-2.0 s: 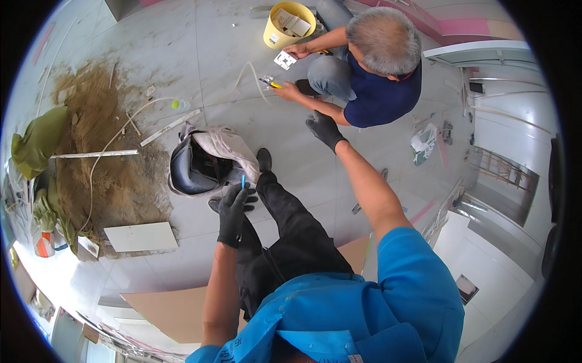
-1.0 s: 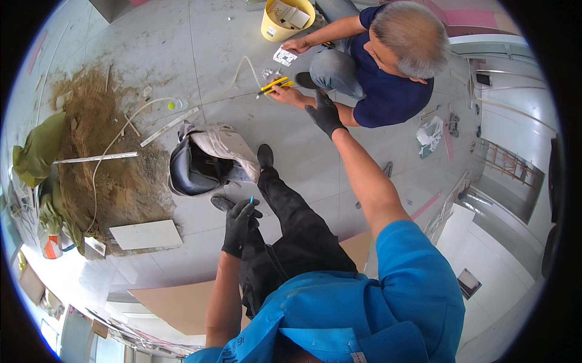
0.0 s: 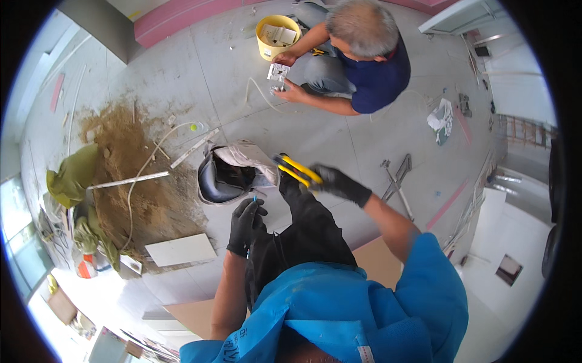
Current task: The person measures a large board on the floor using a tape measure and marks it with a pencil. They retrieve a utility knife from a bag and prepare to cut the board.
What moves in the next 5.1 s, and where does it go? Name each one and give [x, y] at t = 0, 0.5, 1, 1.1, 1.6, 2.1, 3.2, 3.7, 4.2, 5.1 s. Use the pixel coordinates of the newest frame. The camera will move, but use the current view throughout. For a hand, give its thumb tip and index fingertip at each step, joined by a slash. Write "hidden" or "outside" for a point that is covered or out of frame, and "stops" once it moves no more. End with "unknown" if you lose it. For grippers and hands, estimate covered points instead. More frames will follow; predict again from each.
yellow utility knife: [297, 171] [363, 334] [443, 321] [447, 317] [465, 308] [477, 307] [489, 307] [467, 289] [479, 308] [478, 295]
blue pencil: [255, 200] [294, 224] [373, 239] [379, 237] [387, 261] [426, 236] [415, 256] [432, 235] [426, 252] [438, 258]
left hand: [253, 204]/[262, 204] [290, 227]/[298, 228] [372, 242]/[373, 242] [377, 241]/[377, 240] [406, 243]/[410, 236] [422, 243]/[421, 241] [436, 244]/[431, 244] [431, 238]/[421, 244] [438, 251]/[431, 252] [446, 256]/[441, 257]
right hand: [308, 185]/[300, 174] [336, 262]/[323, 259] [400, 264]/[387, 259] [402, 263]/[393, 251] [402, 252]/[424, 242] [412, 256]/[429, 247] [428, 253]/[448, 247] [421, 238]/[433, 236] [422, 252]/[438, 247] [436, 256]/[446, 254]

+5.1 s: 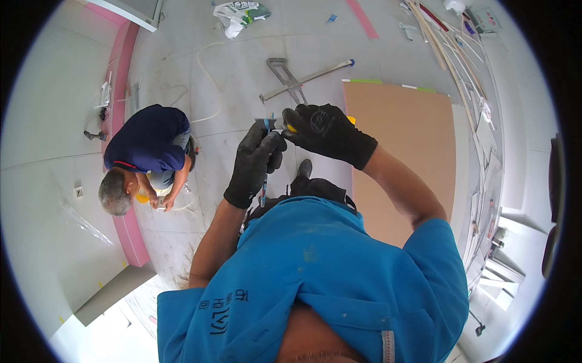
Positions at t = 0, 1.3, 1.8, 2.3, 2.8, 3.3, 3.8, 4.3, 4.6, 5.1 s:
yellow utility knife: [294, 125] [281, 103] [289, 93] [289, 96] [286, 94] [283, 85] [265, 90] [270, 91] [269, 99] [272, 95]
blue pencil: [266, 156] [249, 134] [249, 118] [251, 122] [252, 114] [243, 102] [246, 81] [245, 87] [249, 91] [243, 97]
left hand: [274, 132]/[280, 136] [253, 105]/[265, 109] [251, 103]/[263, 102] [259, 99]/[270, 94] [259, 92]/[270, 91] [244, 88]/[256, 83] [243, 89]/[249, 90] [246, 88]/[256, 96] [248, 101]/[254, 98] [246, 98]/[256, 98]
right hand: [289, 134]/[289, 116] [277, 111]/[277, 97] [286, 98]/[286, 81] [289, 97]/[289, 84] [279, 101]/[282, 85] [278, 89]/[280, 75] [261, 97]/[264, 84] [264, 97]/[269, 85] [267, 105]/[266, 90] [268, 100]/[268, 82]

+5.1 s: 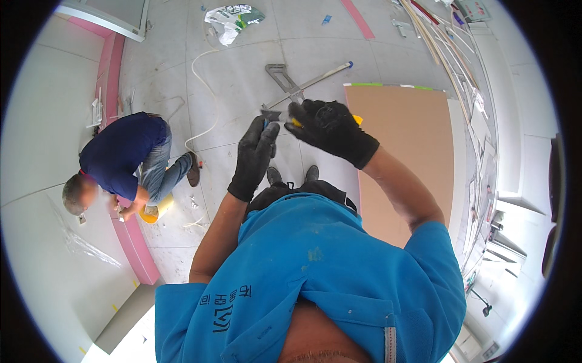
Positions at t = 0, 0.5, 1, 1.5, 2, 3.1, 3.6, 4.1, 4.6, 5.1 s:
left hand: [272, 125]/[279, 122] [269, 128]/[272, 125] [269, 132]/[276, 131] [265, 126]/[272, 126] [269, 129]/[272, 126] [266, 127]/[273, 126] [261, 121]/[269, 126] [270, 129]/[273, 125] [268, 125]/[274, 126] [271, 133]/[275, 129]
right hand: [294, 126]/[294, 108] [287, 134]/[287, 118] [286, 138]/[286, 120] [297, 118]/[296, 100] [286, 134]/[289, 116] [284, 132]/[285, 116] [289, 122]/[291, 101] [289, 134]/[285, 115] [289, 132]/[287, 112] [290, 139]/[287, 119]

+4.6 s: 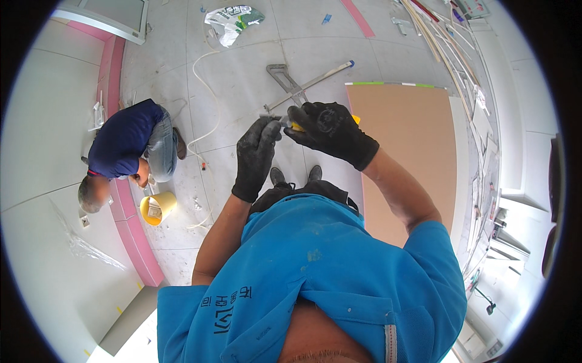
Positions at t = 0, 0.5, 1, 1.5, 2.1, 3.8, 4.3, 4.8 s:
yellow utility knife: [297, 125] [296, 131] [299, 125] [294, 130] [294, 129] [288, 126] [312, 117] [353, 87]
blue pencil: [270, 118] [271, 122] [266, 126] [270, 121] [274, 120] [251, 159] [272, 149] [323, 115]
left hand: [272, 126]/[278, 127] [275, 134]/[280, 130] [272, 131]/[277, 130] [275, 135]/[278, 127] [273, 133]/[276, 126] [268, 124]/[270, 134] [294, 113]/[295, 124] [341, 82]/[340, 95]
right hand: [293, 133]/[291, 113] [295, 140]/[291, 120] [295, 134]/[294, 113] [292, 138]/[288, 117] [287, 138]/[288, 118] [282, 137]/[281, 117] [306, 126]/[306, 104] [350, 98]/[350, 77]

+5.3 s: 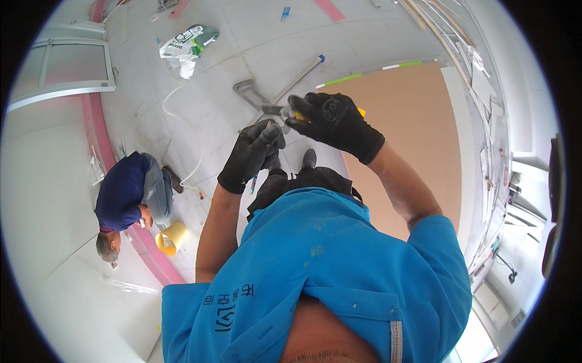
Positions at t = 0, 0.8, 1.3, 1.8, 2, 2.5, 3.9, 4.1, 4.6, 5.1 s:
yellow utility knife: [299, 115] [335, 113] [336, 108] [354, 63] [357, 69] [357, 68] [435, 29] [444, 35] [449, 39] [437, 27]
blue pencil: [257, 168] [239, 140] [253, 72] [282, 2] outside outside hidden hidden [444, 12] [438, 1]
left hand: [275, 125]/[279, 140] [257, 102]/[262, 120] [272, 40]/[273, 53] outside outside outside [431, 20]/[427, 23] [439, 26]/[435, 28] [444, 31]/[441, 31] [432, 20]/[430, 18]
right hand: [299, 125]/[295, 103] [335, 88]/[326, 87] [332, 100]/[328, 100] [352, 56]/[347, 61] [354, 63]/[354, 66] [356, 59]/[350, 65] [389, 21]/[385, 24] [368, 1]/[362, 3] [399, 20]/[394, 23] [399, 17]/[394, 22]

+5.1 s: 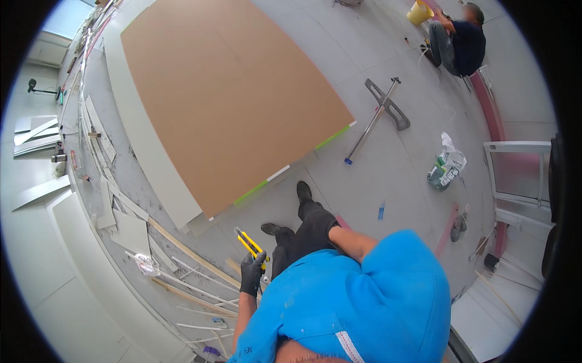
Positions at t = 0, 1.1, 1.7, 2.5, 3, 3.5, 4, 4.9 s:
yellow utility knife: [251, 247] [257, 230] [260, 233] [263, 246] [254, 244] [250, 242] [254, 238] [257, 230]
blue pencil: [260, 290] [257, 278] [259, 279] [262, 280] [258, 275] [255, 273] [255, 269] [255, 260]
yellow tape measure: hidden [323, 214] [318, 239] [283, 259] [272, 252] [268, 250] [271, 247] [273, 240]
left hand: [263, 252]/[263, 255] [268, 240]/[268, 242] [267, 243]/[268, 245] [270, 259]/[276, 255] [259, 253]/[264, 249] [255, 251]/[259, 247] [260, 247]/[265, 245] [262, 239]/[267, 237]
right hand: [303, 232]/[302, 226] [320, 221]/[321, 212] [314, 247]/[314, 236] [291, 254]/[292, 239] [333, 261]/[338, 254] [336, 264]/[340, 262] [336, 268]/[339, 264] [323, 268]/[322, 259]

